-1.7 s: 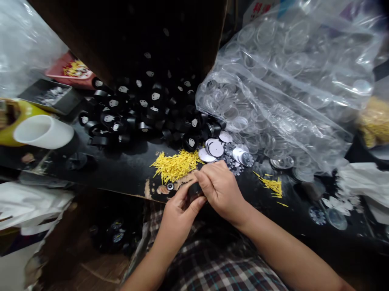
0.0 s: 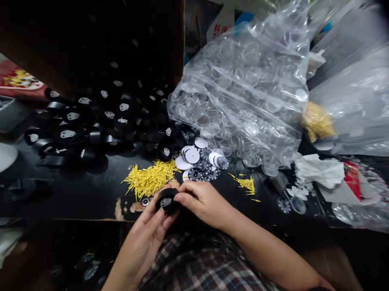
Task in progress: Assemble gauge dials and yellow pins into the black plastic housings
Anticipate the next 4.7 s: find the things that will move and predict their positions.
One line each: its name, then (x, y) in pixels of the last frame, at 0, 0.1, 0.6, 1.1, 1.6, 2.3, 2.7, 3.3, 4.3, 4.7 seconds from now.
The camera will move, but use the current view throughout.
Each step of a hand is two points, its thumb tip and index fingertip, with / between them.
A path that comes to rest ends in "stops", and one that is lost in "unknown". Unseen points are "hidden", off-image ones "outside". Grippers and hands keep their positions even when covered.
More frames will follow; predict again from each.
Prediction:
black plastic housing: (168, 201) (171, 203) (169, 199) (161, 200) (175, 194) (172, 204) (152, 197) (165, 188) (167, 196) (169, 189)
black printed gauge dial: hidden hidden hidden (182, 183) (178, 194) (174, 205) (153, 198) (165, 187) hidden hidden
left hand: (163, 206)/(165, 189) (165, 204)/(168, 188) (157, 193)/(171, 187) (144, 200)/(157, 187) (172, 198)/(174, 183) (174, 204)/(174, 190) (150, 199)/(152, 188) (164, 192)/(160, 178) (172, 202)/(171, 190) (167, 197)/(168, 185)
right hand: (176, 196)/(179, 199) (187, 177)/(188, 172) (205, 156)/(194, 150) (186, 185)/(186, 180) (182, 189)/(181, 188) (182, 195)/(176, 192) (174, 177)/(177, 178) (172, 194)/(173, 197) (176, 201)/(185, 210) (175, 193)/(176, 196)

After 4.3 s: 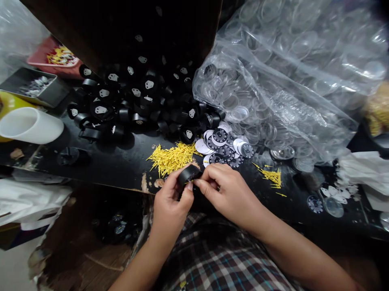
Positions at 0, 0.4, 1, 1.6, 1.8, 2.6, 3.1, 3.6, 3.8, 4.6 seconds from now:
black plastic housing: (188, 175) (190, 170) (200, 170) (200, 169) (204, 174) hidden hidden hidden hidden hidden
black plastic housing: hidden hidden hidden hidden hidden hidden (172, 173) (191, 177) (186, 177) (198, 167)
black printed gauge dial: hidden hidden hidden hidden hidden hidden hidden (221, 136) (221, 137) (203, 167)
clear round gauge cover: hidden hidden (237, 116) (202, 164) hidden hidden hidden hidden hidden hidden
left hand: (193, 182)/(192, 170) (188, 177)/(188, 166) (191, 170)/(193, 162) (202, 167)/(202, 156) (212, 174)/(212, 159) (94, 140)/(64, 128) (173, 186)/(155, 159) (183, 176)/(186, 170) (175, 171)/(185, 168) (196, 169)/(196, 157)
right hand: (197, 181)/(206, 191) (197, 174)/(197, 177) (247, 121)/(238, 111) (206, 162)/(198, 156) (208, 149)/(211, 165) (186, 184)/(185, 189) (181, 170)/(180, 179) (211, 150)/(209, 143) (219, 139)/(221, 128) (207, 165)/(204, 162)

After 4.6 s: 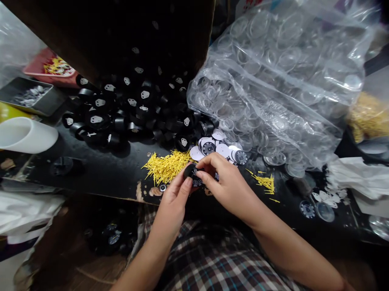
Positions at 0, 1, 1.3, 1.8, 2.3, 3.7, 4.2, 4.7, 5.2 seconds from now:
black plastic housing: (192, 175) (158, 187) (167, 182) (173, 187) (183, 176) (191, 172) (197, 170) (204, 171) (218, 178)
black printed gauge dial: (196, 176) (158, 187) (166, 182) (173, 189) (183, 177) (194, 173) (198, 169) (208, 170) (222, 178)
yellow pointer pin: hidden hidden (179, 179) (187, 183) (184, 182) (193, 175) (196, 170) (203, 171) (217, 177)
clear round gauge cover: hidden hidden hidden hidden hidden hidden (238, 128) (297, 185) (276, 181)
left hand: (190, 178)/(191, 165) (162, 189)/(161, 179) (166, 183)/(172, 175) (173, 190)/(171, 177) (186, 182)/(185, 171) (190, 176)/(189, 164) (189, 168)/(193, 163) (197, 168)/(203, 166) (214, 174)/(219, 172)
right hand: (200, 173)/(198, 171) (184, 173)/(184, 172) (182, 178)/(183, 179) (190, 182)/(194, 184) (192, 183)/(192, 186) (205, 162)/(204, 166) (236, 130)/(233, 126) (301, 181)/(292, 178) (284, 180)/(272, 168)

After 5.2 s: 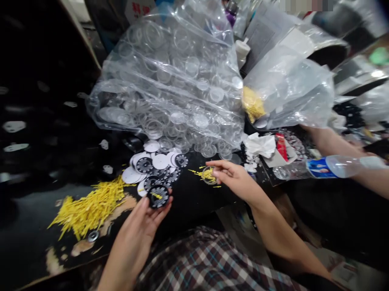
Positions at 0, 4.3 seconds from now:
left hand: (150, 195)/(161, 188) (115, 192)/(103, 177)
right hand: (213, 173)/(206, 165) outside

